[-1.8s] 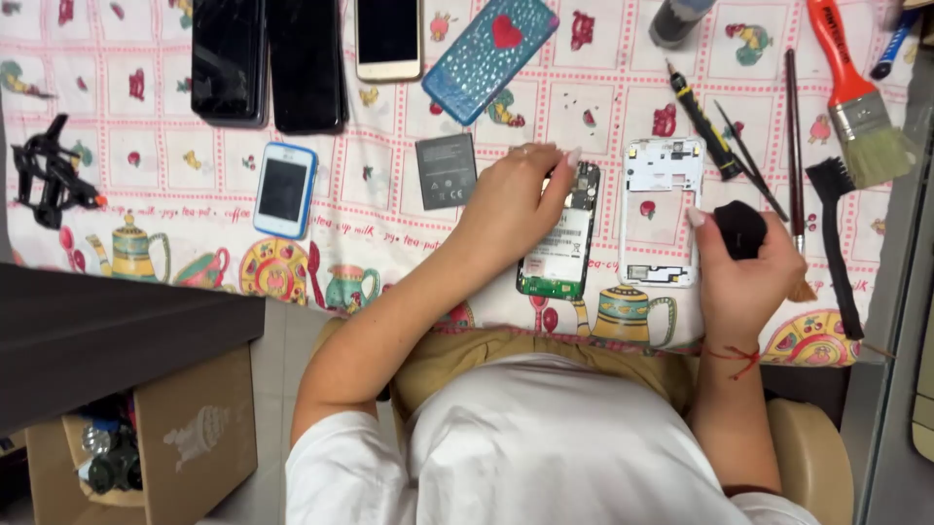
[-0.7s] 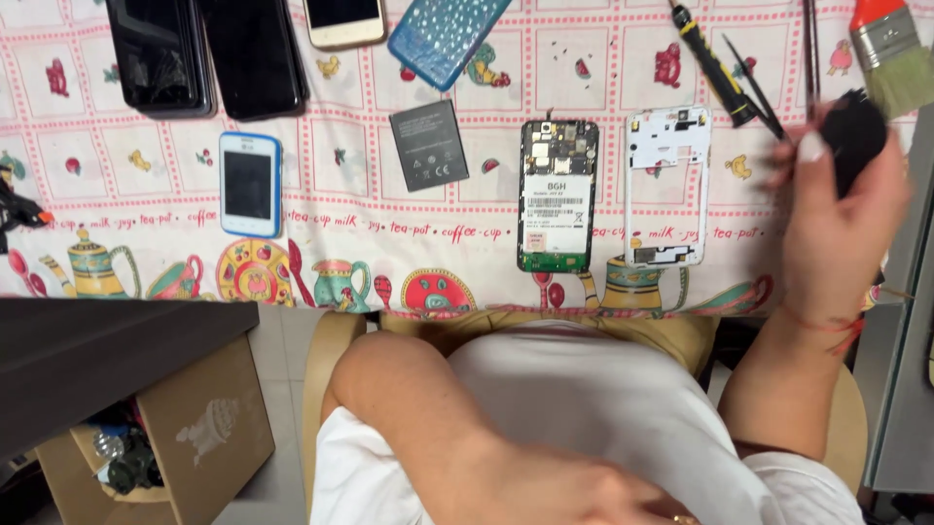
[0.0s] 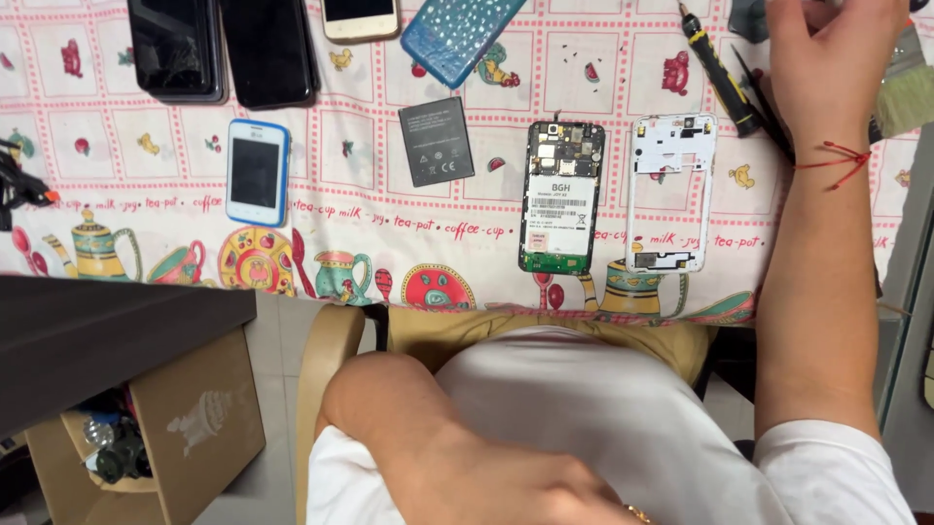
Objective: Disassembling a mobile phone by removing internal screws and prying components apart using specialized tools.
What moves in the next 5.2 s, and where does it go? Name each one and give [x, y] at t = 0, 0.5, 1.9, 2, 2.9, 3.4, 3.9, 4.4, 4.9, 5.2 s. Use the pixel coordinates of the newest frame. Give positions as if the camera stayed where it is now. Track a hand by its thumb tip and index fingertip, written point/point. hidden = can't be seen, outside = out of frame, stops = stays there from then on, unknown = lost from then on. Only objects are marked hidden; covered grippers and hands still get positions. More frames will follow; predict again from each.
black flat pry tool: [752, 15] outside stops
yellow and black screwdriver: [719, 77] [719, 77] [717, 58] [714, 56] [660, 123] [656, 112] [665, 105] [675, 110] [663, 123] [668, 129]
left hand: [526, 517]/[573, 502] outside/[602, 520] [544, 271]/[534, 205] [546, 270]/[534, 207] [550, 270]/[536, 209] [551, 268]/[546, 211] [550, 272]/[546, 218] [548, 283]/[541, 216] [547, 279]/[539, 191] [547, 278]/[518, 184]
right hand: outside outside [723, 63]/[736, 69] [710, 74]/[737, 71] [654, 137]/[696, 121] [656, 125]/[689, 113] [654, 120]/[710, 105] [675, 122]/[724, 107] [657, 134]/[706, 122] [666, 141]/[708, 128]

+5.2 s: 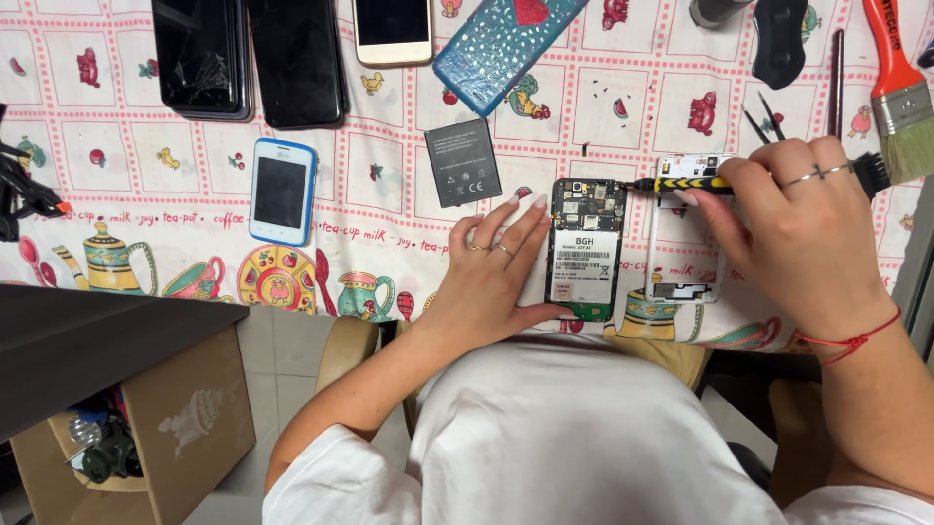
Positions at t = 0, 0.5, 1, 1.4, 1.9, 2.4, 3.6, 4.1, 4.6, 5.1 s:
yellow and black screwdriver: [700, 184] [698, 195] [690, 201] [690, 201] [677, 205] [668, 198] [654, 202] stops
left hand: [570, 312]/[546, 220] [571, 309]/[547, 219] [570, 308]/[546, 219] [571, 306]/[545, 220] [571, 308]/[546, 219] [571, 306]/[567, 236] stops
right hand: [694, 191]/[736, 182] [697, 195]/[733, 197] [685, 200]/[724, 199] [684, 201]/[723, 200] [722, 203]/[709, 202] [665, 210]/[713, 193] [719, 195]/[643, 190] [650, 215]/[702, 199] [655, 214]/[708, 202] [718, 189]/[710, 208]

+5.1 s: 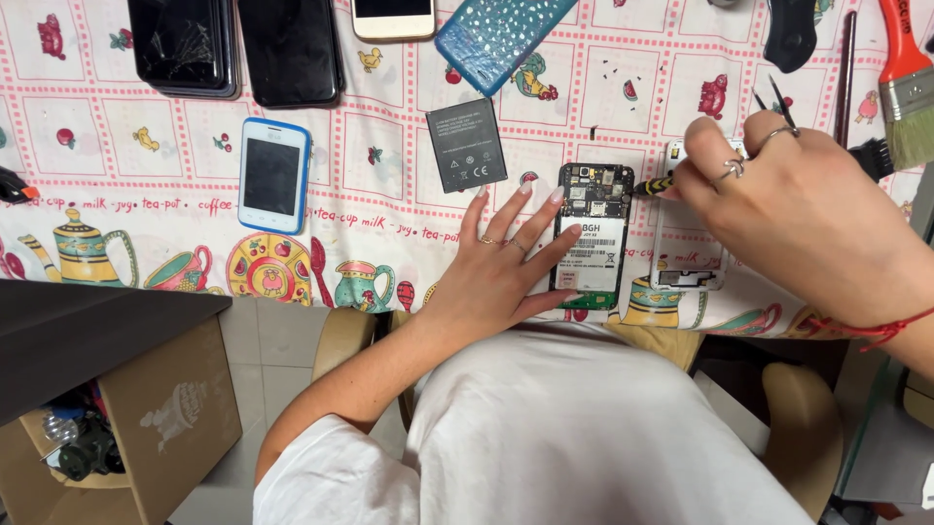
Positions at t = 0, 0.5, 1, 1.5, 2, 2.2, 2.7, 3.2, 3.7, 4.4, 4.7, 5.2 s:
yellow and black screwdriver: [670, 184] [688, 185] [674, 184] [661, 186] [692, 182] [687, 172] [678, 172] [701, 157] [682, 163] [682, 176] [697, 169] [693, 114]
right hand: [737, 175]/[728, 193] [734, 187]/[694, 192] [688, 189]/[726, 167] [755, 172]/[721, 186] [752, 185]/[709, 190] [707, 173]/[737, 155] [851, 206]/[736, 166] [771, 174]/[709, 156] [746, 151]/[667, 111] [743, 170]/[738, 173] [720, 164]/[749, 159] [695, 119]/[722, 102]

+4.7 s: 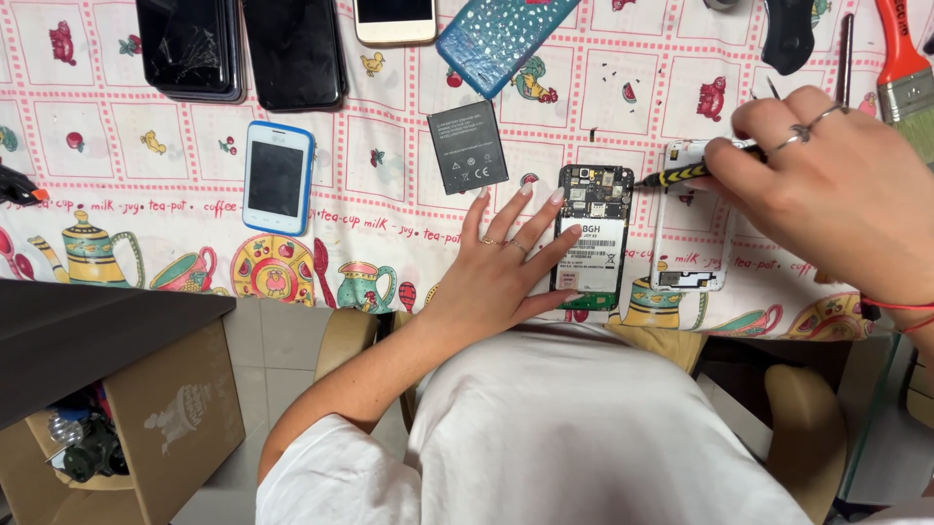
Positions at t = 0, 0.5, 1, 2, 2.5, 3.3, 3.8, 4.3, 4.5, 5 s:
yellow and black screwdriver: [695, 171] [690, 116] [692, 74] [693, 96] [725, 74] [700, 96] [693, 77] [725, 54] [729, 63] [764, 88]
right hand: [717, 166]/[746, 160] [693, 121]/[719, 104] [698, 87]/[708, 72] [694, 106]/[703, 97] [737, 87]/[742, 75] [711, 107]/[718, 92] [701, 84]/[709, 79] [735, 60]/[736, 57] [738, 64]/[738, 64] [787, 114]/[798, 84]

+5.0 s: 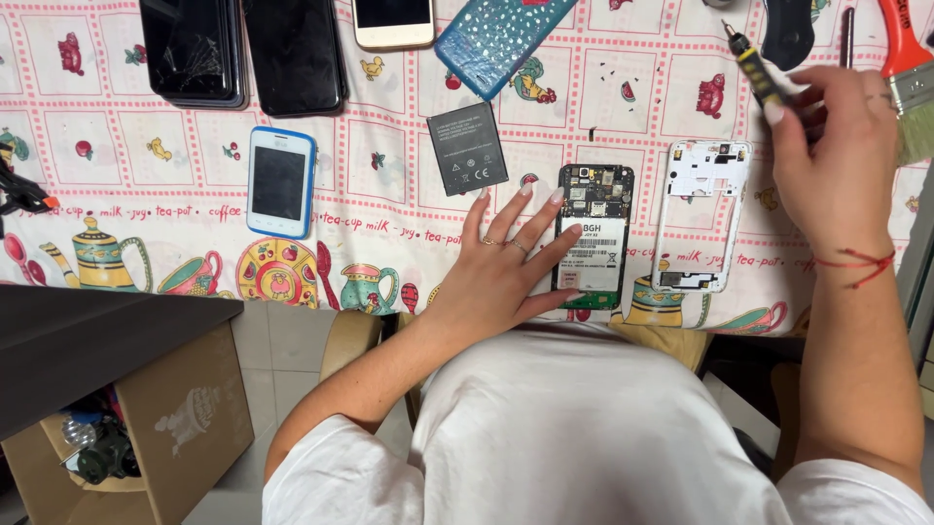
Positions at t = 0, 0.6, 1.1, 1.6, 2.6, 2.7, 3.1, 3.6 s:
white phone midframe: [699, 216] [704, 218] [641, 225] [637, 225] [589, 238] stops
left hand: [579, 292]/[580, 228] [576, 292]/[573, 229] [578, 292]/[577, 227] [580, 291]/[577, 227] [568, 272]/[567, 210] stops
right hand: [786, 110]/[798, 80] [740, 207]/[754, 216] [672, 219]/[705, 189] [667, 223]/[687, 191] [631, 228]/[643, 180] [627, 225]/[639, 172] [626, 233]/[631, 174] [621, 227]/[640, 179]

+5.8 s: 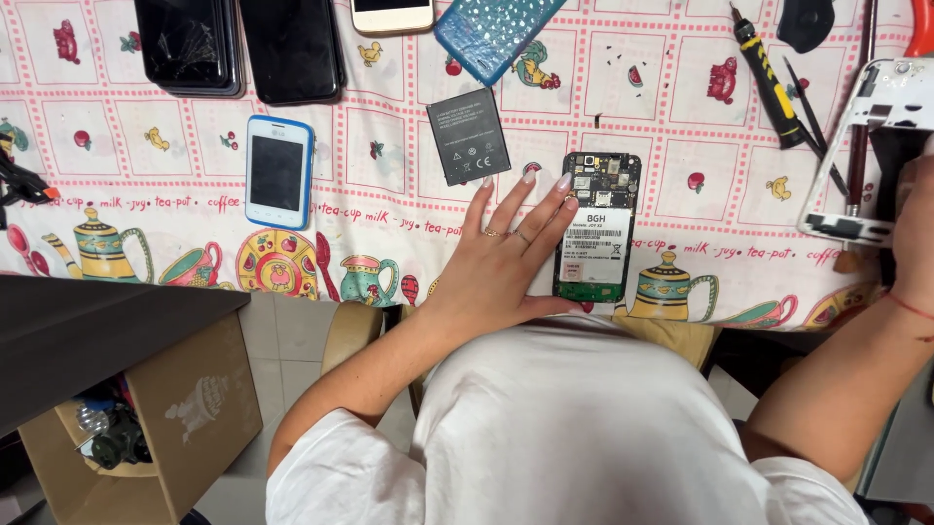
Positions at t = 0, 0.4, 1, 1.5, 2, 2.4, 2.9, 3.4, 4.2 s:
white phone midframe: hidden [882, 142] [903, 128] stops
black tweezers: [811, 128] [811, 128] [811, 128] [809, 127] [820, 127] [690, 232] [676, 232] [624, 230] [620, 222]
left hand: [583, 307]/[574, 202] [587, 307]/[591, 216] [587, 307]/[589, 216] [586, 307]/[592, 221] [587, 307]/[592, 223] [591, 308]/[580, 233] [566, 301]/[580, 241] [589, 298]/[588, 239] [588, 299]/[587, 239]

